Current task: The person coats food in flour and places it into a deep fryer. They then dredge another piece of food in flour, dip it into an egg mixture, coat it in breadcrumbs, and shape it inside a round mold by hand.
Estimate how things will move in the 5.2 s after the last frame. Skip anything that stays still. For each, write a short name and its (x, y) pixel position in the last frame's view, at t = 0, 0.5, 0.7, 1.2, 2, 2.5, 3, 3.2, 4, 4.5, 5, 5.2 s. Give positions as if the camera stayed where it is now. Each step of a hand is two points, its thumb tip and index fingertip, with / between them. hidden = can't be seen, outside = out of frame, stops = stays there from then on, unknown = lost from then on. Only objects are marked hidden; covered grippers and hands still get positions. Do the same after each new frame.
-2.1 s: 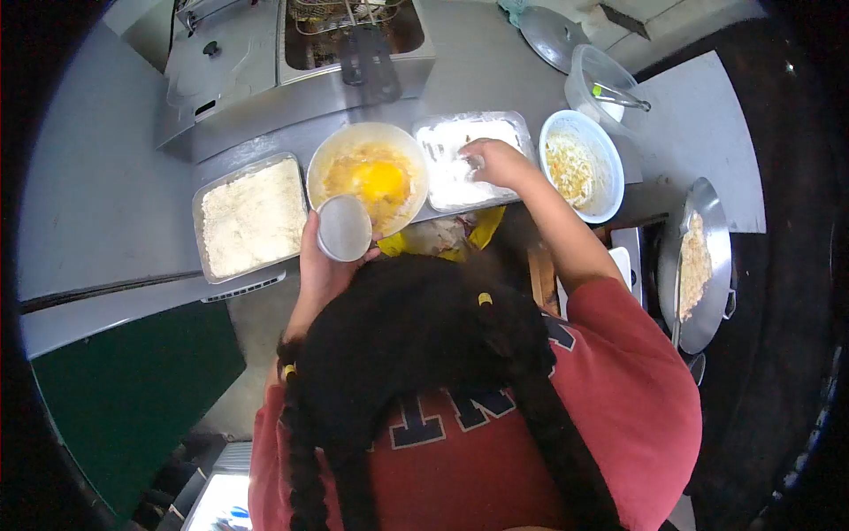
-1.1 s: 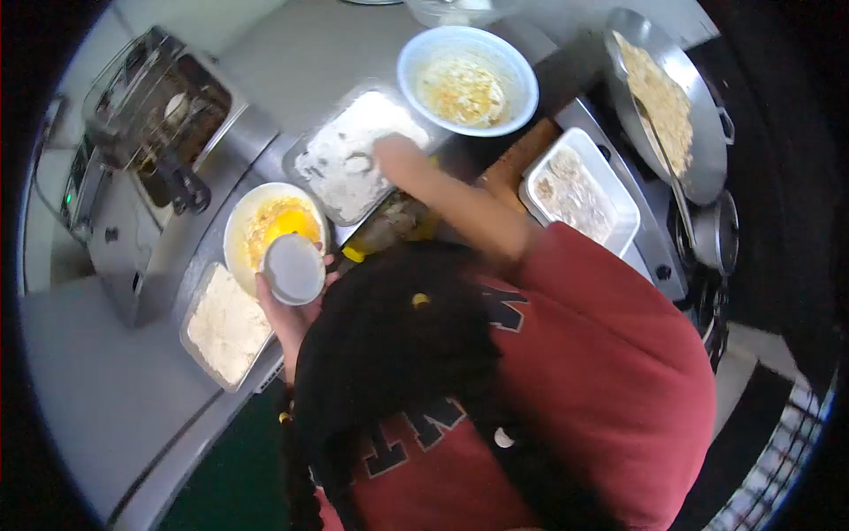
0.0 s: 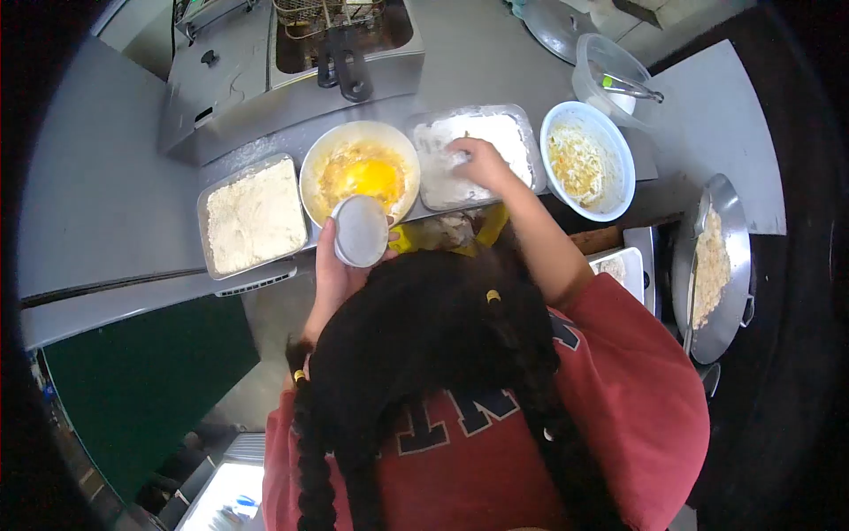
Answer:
small round white mold: (359, 231) (361, 230) (352, 229) (350, 227) (354, 225) (358, 225) (362, 221) (358, 222) (357, 214) (303, 209) (268, 211) (268, 211)
small coated food piece: (456, 158) (459, 158) (466, 158) (461, 163) (444, 172) (451, 163) (446, 165) (464, 157) (446, 164) (455, 169) stops
left hand: (320, 214)/(363, 200) (324, 213)/(366, 199) (316, 214)/(358, 198) (309, 210)/(351, 196) (318, 209)/(356, 196) (321, 208)/(357, 194) (323, 202)/(363, 188) (320, 203)/(359, 190) (316, 195)/(356, 177) (280, 203)/(275, 190) (230, 211)/(217, 204) (197, 173)/(189, 168)
right hand: (459, 170)/(445, 151) (462, 170)/(451, 150) (470, 170)/(460, 144) (463, 175)/(452, 145) (450, 180)/(439, 161) (452, 173)/(445, 148) (448, 173)/(439, 153) (467, 162)/(454, 143) (449, 170)/(439, 145) (461, 172)/(446, 156) (491, 155)/(481, 134) (487, 117)/(483, 96)

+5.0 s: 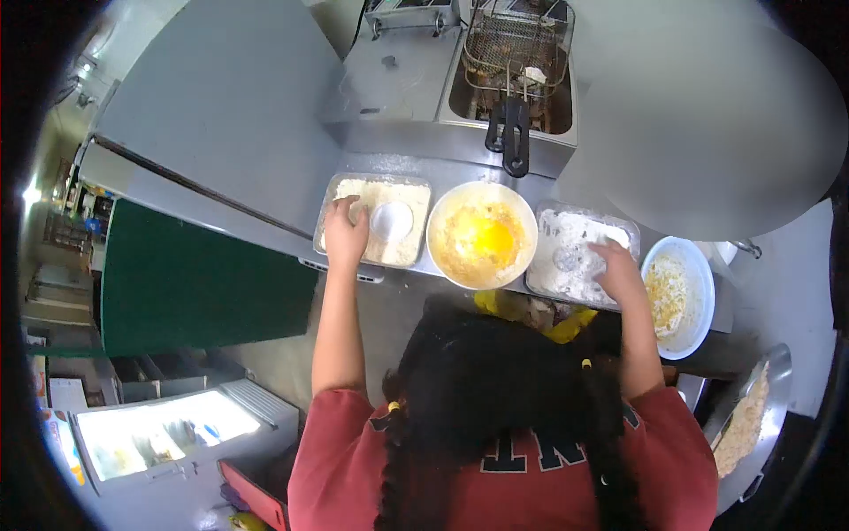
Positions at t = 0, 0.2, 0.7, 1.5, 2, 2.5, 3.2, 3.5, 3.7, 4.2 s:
flour-coated food ball: (533, 77) (533, 77) (528, 61) (528, 64) (519, 58) (524, 58) (508, 21) (423, 56) (400, 84) (415, 150)
left hand: (364, 206)/(355, 195) (350, 160)/(344, 151) (366, 61)/(365, 56) (366, 41)/(367, 41) (370, 44)/(370, 44) (368, 40)/(368, 40) (371, 45)/(372, 42) (381, 62)/(384, 50) (388, 65)/(394, 54) (390, 54)/(395, 45)
right hand: (598, 264)/(597, 242) (607, 230)/(611, 209) (529, 58)/(529, 47) (524, 74)/(533, 59) (516, 70)/(524, 52) (518, 71)/(528, 51) outside/(500, 1) (422, 44)/(425, 44) (395, 81)/(403, 76) (403, 164)/(417, 138)

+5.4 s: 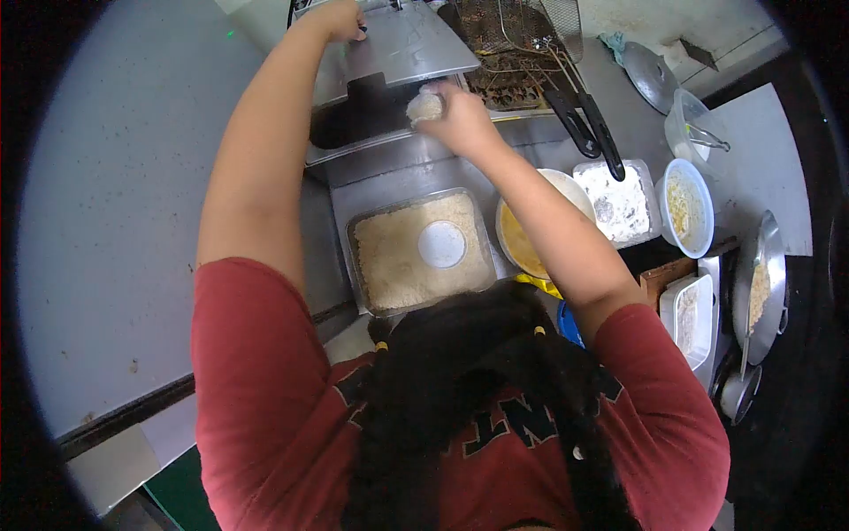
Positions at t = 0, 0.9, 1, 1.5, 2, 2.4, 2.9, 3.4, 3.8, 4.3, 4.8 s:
flour-coated food ball: (424, 109) (446, 162) (450, 161) (414, 83) (387, 85) (393, 108) hidden hidden hidden hidden hidden
steel fryer lid with black knob: (378, 42) (379, 18) (382, 19) (378, 15) (372, 18) (373, 31) (378, 68) (377, 72) stops
left hand: (354, 36)/(356, 23) (354, 16)/(352, 10) (354, 17)/(353, 10) (345, 14)/(349, 7) (344, 25)/(349, 14) (350, 33)/(352, 22) (363, 58)/(362, 46) (364, 64)/(362, 49) (466, 50)/(457, 29) (501, 248)/(500, 237) (504, 268)/(503, 258)
right hand: (420, 121)/(431, 90) (434, 174)/(444, 138) (440, 174)/(448, 138) (408, 89)/(414, 72) (392, 91)/(395, 82) (493, 181)/(491, 161) (526, 238)/(523, 219) (542, 247)/(539, 228) (611, 216)/(614, 197) (621, 223)/(615, 203) (617, 221)/(609, 203)

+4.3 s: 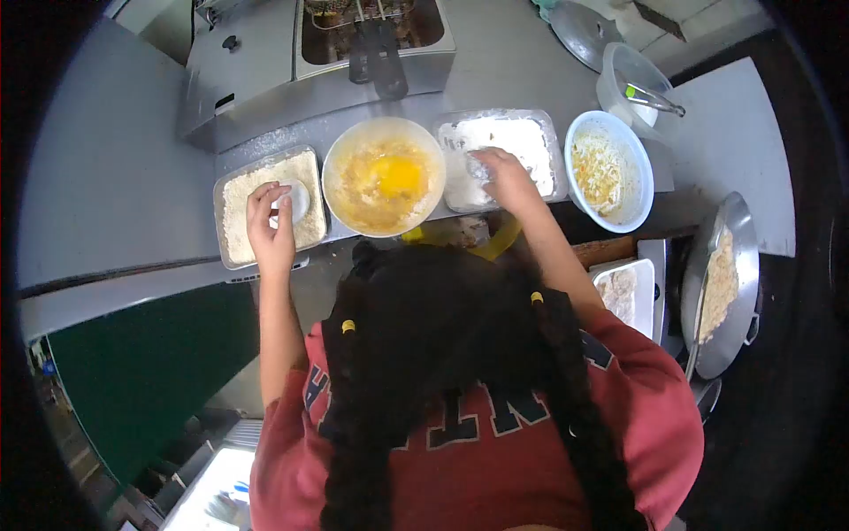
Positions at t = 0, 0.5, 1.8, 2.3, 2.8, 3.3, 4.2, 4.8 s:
small round white mold: (291, 200) (291, 200) (291, 200) (291, 200) (291, 200) (289, 201) (248, 238) (245, 240)
small coated food piece: (478, 167) (478, 168) (490, 163) (504, 154) (490, 159) (502, 144) (365, 168) (389, 184)
left hand: (286, 195)/(287, 185) (289, 215)/(289, 206) (342, 215)/(344, 205) (345, 236)/(344, 224) (283, 245)/(277, 237) (265, 194)/(261, 191) (225, 230)/(224, 226) (221, 240)/(222, 230)
right hand: (489, 176)/(476, 151) (484, 174)/(470, 152) (500, 167)/(487, 153) (512, 161)/(503, 141) (494, 168)/(485, 148) (510, 130)/(506, 121) (363, 182)/(361, 153) (382, 191)/(375, 178)

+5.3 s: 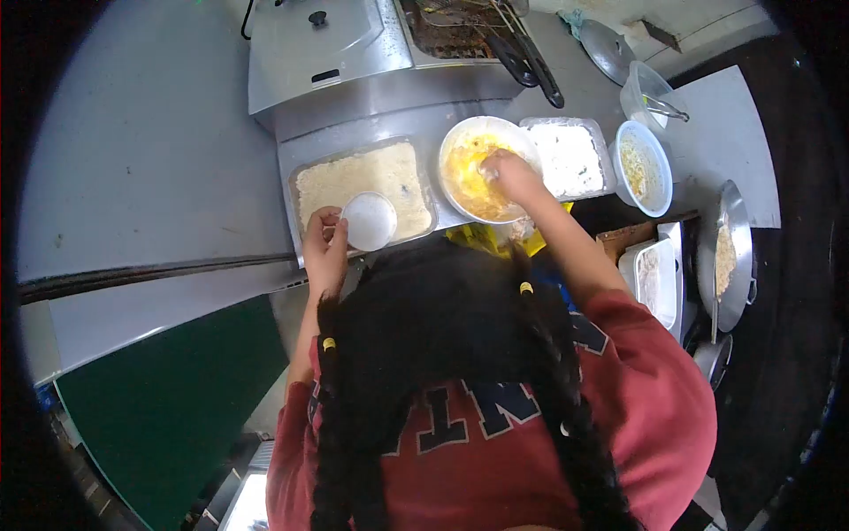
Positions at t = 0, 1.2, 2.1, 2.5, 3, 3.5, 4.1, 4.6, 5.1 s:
small round white mold: (367, 220) (379, 218) (383, 223) (384, 227) (386, 229) (387, 228) (386, 226) (404, 231) (377, 246)
small coated food piece: (490, 173) (474, 162) (478, 158) (463, 164) (479, 173) (488, 175) stops
left hand: (343, 218)/(340, 208) (356, 214)/(353, 205) (361, 219)/(358, 211) (362, 222)/(358, 213) (366, 221)/(364, 214) (365, 220)/(363, 213) (358, 223)/(356, 217) (372, 233)/(373, 228) (351, 254)/(353, 240)
right hand: (495, 183)/(480, 170) (481, 169)/(470, 150) (488, 172)/(475, 147) (466, 174)/(464, 147) (486, 166)/(480, 149) (478, 184)/(468, 164) (492, 180)/(484, 159) (497, 178)/(479, 167) (498, 175)/(479, 161)

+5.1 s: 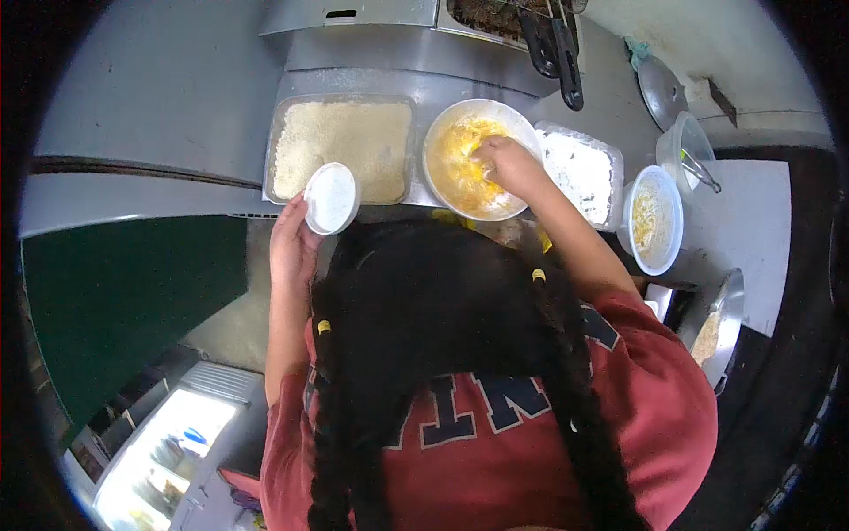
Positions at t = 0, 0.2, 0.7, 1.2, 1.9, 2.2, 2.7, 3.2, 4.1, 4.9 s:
small round white mold: (332, 199) (306, 195) (269, 222) (266, 218) (252, 211) (248, 211) (248, 215) (254, 211) (288, 198) (264, 142)
small coated food piece: (483, 161) (493, 161) (485, 126) (341, 129) (356, 128) (347, 128) (332, 128) (317, 129) hidden (339, 131)
left hand: (301, 199)/(311, 186) (276, 192)/(291, 180) (255, 196)/(272, 189) (246, 185)/(275, 187) (222, 188)/(278, 182) (217, 190)/(272, 177) (214, 194)/(270, 177) (218, 192)/(273, 172) (249, 191)/(291, 159) (269, 126)/(268, 108)
right hand: (492, 169)/(476, 147) (493, 169)/(487, 149) (480, 139)/(492, 97) (347, 151)/(351, 127) (355, 147)/(355, 114) (345, 152)/(344, 115) (295, 175)/(279, 136) (324, 142)/(310, 122) (356, 161)/(334, 126) (345, 153)/(337, 113)

